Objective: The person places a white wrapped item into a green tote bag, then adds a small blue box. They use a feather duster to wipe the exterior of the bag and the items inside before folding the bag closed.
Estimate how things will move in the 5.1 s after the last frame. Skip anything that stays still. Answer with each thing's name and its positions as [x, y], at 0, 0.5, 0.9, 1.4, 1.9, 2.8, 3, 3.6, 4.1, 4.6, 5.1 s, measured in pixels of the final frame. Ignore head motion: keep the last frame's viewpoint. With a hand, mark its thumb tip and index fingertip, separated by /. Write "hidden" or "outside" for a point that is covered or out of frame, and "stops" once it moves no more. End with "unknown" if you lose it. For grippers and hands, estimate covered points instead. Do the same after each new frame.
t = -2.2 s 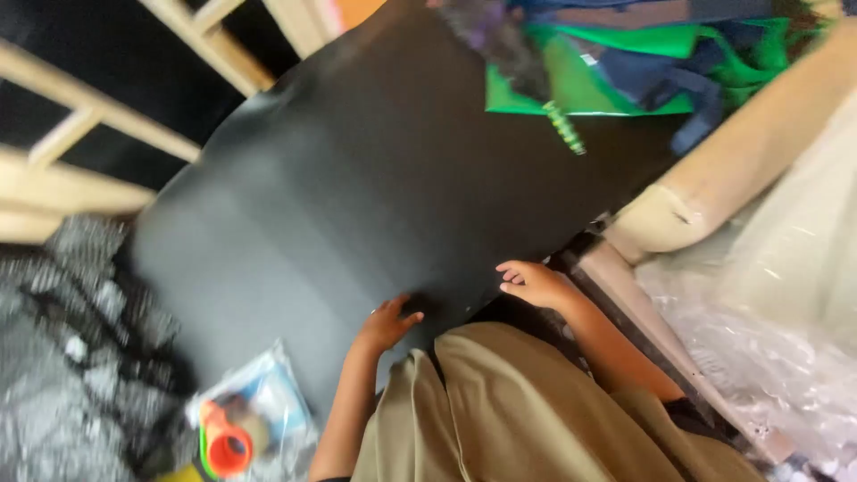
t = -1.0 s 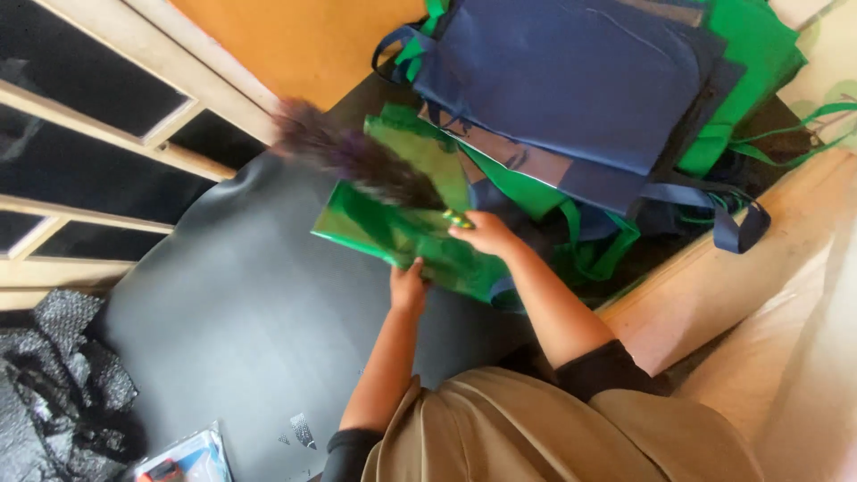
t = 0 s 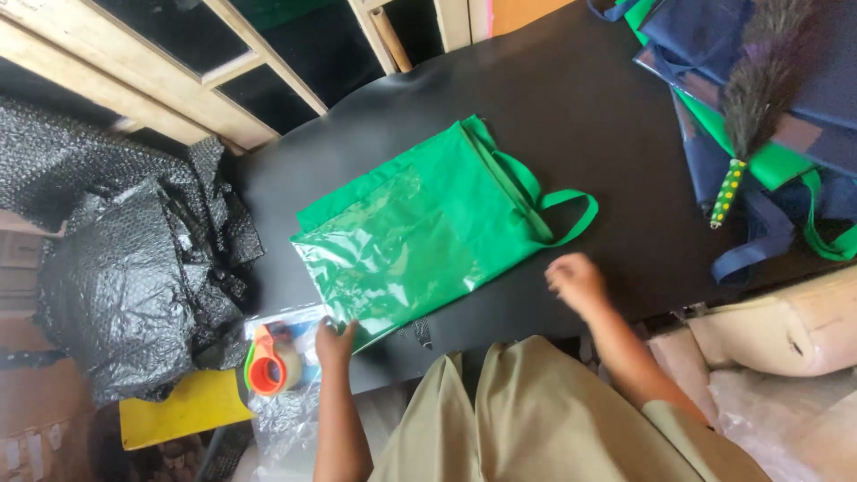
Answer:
feather duster: [755, 96] [755, 96] [755, 96] [755, 96] [755, 96] [755, 96] [755, 96] [671, 60] [395, 188] [386, 203] [383, 225]
green tote bag with clear window: [415, 234] [439, 210] [391, 169] [437, 217] [450, 205] [448, 197] stops
left hand: [360, 320]/[330, 316] [375, 276]/[369, 268] [359, 207]/[361, 196] [401, 329]/[382, 331] [343, 316]/[355, 308] [329, 325]/[313, 343] [353, 319]/[322, 326] [387, 304]/[343, 310] stops
right hand: [552, 273]/[553, 269] [462, 328]/[467, 303] [429, 279]/[470, 242] [578, 257]/[596, 226] [576, 248]/[593, 221] [592, 248]/[609, 228] [638, 204]/[650, 199] [657, 162]/[645, 165] [472, 200]/[457, 194] [470, 210]/[458, 202] [468, 224]/[456, 218]

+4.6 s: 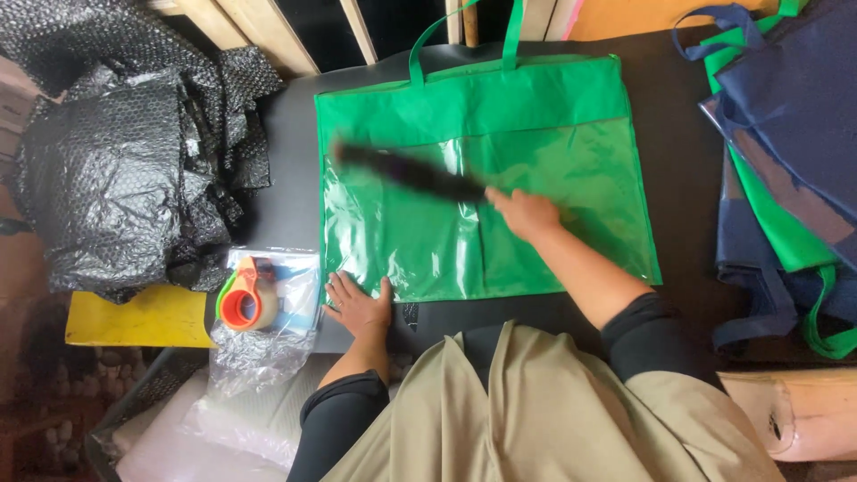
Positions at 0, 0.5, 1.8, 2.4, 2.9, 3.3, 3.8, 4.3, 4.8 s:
feather duster: [418, 174] [408, 195] [478, 175] [484, 262] [509, 241] [600, 168] [695, 173] [675, 165] [675, 165]
left hand: [387, 281]/[340, 273] [386, 282]/[341, 273] [383, 282]/[338, 274] [383, 283]/[339, 274] [384, 282]/[339, 274] [387, 283]/[343, 274] [379, 280]/[344, 275] [358, 217]/[315, 217] [344, 224]/[338, 218]
right hand: [501, 207]/[490, 195] [495, 220]/[483, 211] [543, 247]/[531, 226] [586, 292]/[567, 275] [601, 299]/[586, 280] [635, 273]/[633, 249] [707, 262]/[714, 247] [700, 184]/[734, 187] [606, 180]/[645, 165]

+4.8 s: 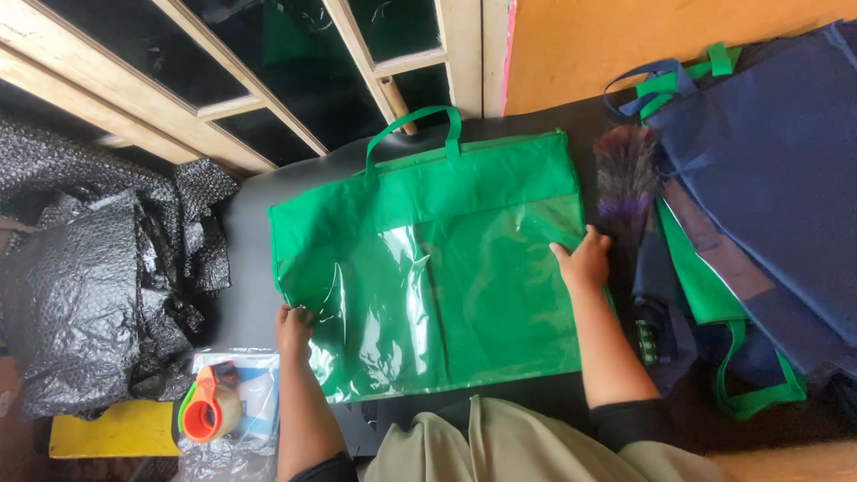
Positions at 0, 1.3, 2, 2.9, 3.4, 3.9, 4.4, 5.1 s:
feather duster: [625, 225] [625, 225] [619, 215] [320, 224] [345, 207] [335, 216] [456, 196] [372, 333]
green tote bag with clear window: [431, 265] [397, 269] stops
left hand: [301, 310]/[296, 304] [291, 378]/[274, 376] [346, 369]/[311, 353] stops
right hand: [552, 246]/[591, 227] [570, 313]/[577, 288] [603, 283]/[618, 277] [386, 289]/[385, 270] [395, 267]/[390, 250] [391, 287]/[393, 263] [485, 266]/[486, 249] [455, 342]/[446, 326]

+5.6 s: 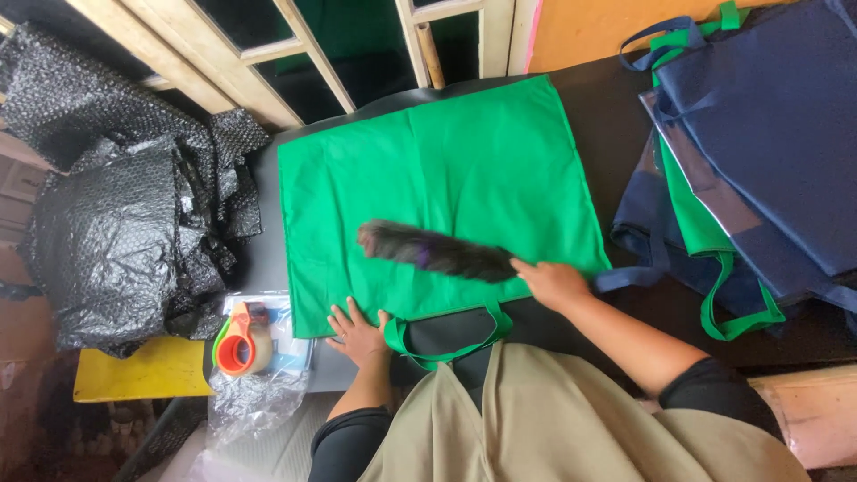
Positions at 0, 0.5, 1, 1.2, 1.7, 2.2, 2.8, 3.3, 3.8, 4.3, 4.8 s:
feather duster: [445, 254] [494, 224] [495, 192] [513, 214] [679, 163] [627, 171] [636, 161] stops
green tote bag with clear window: [437, 209] [437, 209] [437, 209] [437, 209] [437, 209] [437, 209] [434, 210] [455, 198] [354, 187] [435, 217] [443, 216]
left hand: [382, 316]/[348, 300] [380, 316]/[346, 300] [380, 317]/[347, 301] [381, 318]/[347, 302] [379, 314]/[346, 303] [432, 301]/[403, 274] [484, 318]/[471, 275] [515, 300]/[512, 275] [347, 281]/[367, 270] [375, 304]/[381, 325] [529, 278]/[528, 262]
right hand: [526, 277]/[512, 262] [568, 282]/[556, 266] [559, 263]/[552, 249] [583, 268]/[573, 256] [697, 237]/[716, 224] [585, 275]/[606, 244] [579, 268]/[602, 258] [497, 368]/[478, 330] [500, 303]/[482, 275] [501, 329]/[506, 293] outside

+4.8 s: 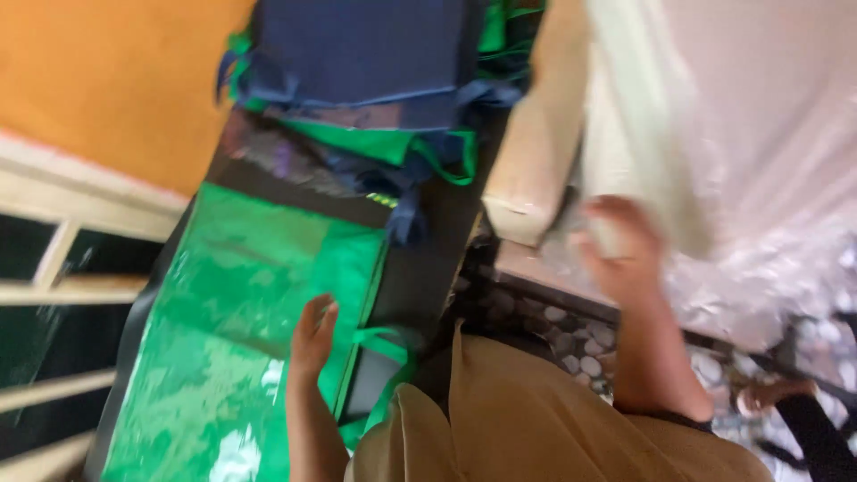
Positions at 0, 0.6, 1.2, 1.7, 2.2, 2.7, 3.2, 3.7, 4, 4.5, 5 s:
feather duster: [305, 166] [305, 166] [305, 166] [305, 166] [305, 166] [305, 166] [313, 91] [231, 138] [253, 478] [239, 475] [218, 472]
white plastic-wrapped pillow: [730, 120] [695, 147] [612, 176] [341, 263] [253, 363] [244, 373] stops
left hand: [334, 306]/[327, 296] [573, 222]/[534, 191] [445, 257]/[436, 221] [307, 389]/[312, 374] outside outside outside outside outside [308, 481]/outside outside
right hand: [575, 241]/[589, 212] [576, 257]/[578, 240] [703, 261]/[709, 248] [335, 398]/[280, 319] [311, 350]/[279, 330] [410, 203]/[413, 194] [402, 147]/[416, 137] [328, 206]/[325, 209] [295, 365]/[287, 369] [268, 374]/[260, 370] [271, 363]/[265, 359]

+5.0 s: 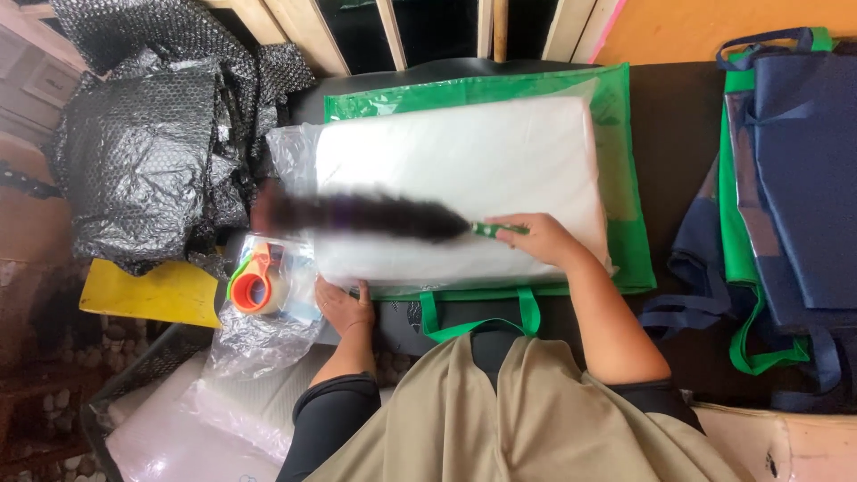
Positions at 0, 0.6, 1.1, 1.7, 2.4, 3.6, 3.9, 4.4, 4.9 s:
feather duster: [379, 217] [443, 232] [460, 230] [480, 184] [650, 151] [562, 186] [692, 173] [738, 169] [738, 169]
white plastic-wrapped pillow: [458, 191] [458, 191] [458, 191] [458, 191] [458, 191] [458, 191] [458, 191] [461, 192] [500, 203]
left hand: [365, 280]/[322, 274] [364, 279]/[321, 274] [364, 277]/[319, 272] [364, 277]/[319, 273] [356, 275]/[313, 270] [362, 278]/[315, 272] [360, 282]/[317, 273] [324, 285]/[311, 278] [351, 233]/[291, 199]
right hand: [497, 234]/[492, 223] [567, 238]/[559, 226] [585, 247]/[574, 236] [584, 232]/[583, 220] [685, 243]/[684, 229] [660, 260]/[656, 246] [667, 271]/[679, 266] [601, 275]/[602, 250] [643, 242]/[707, 174]

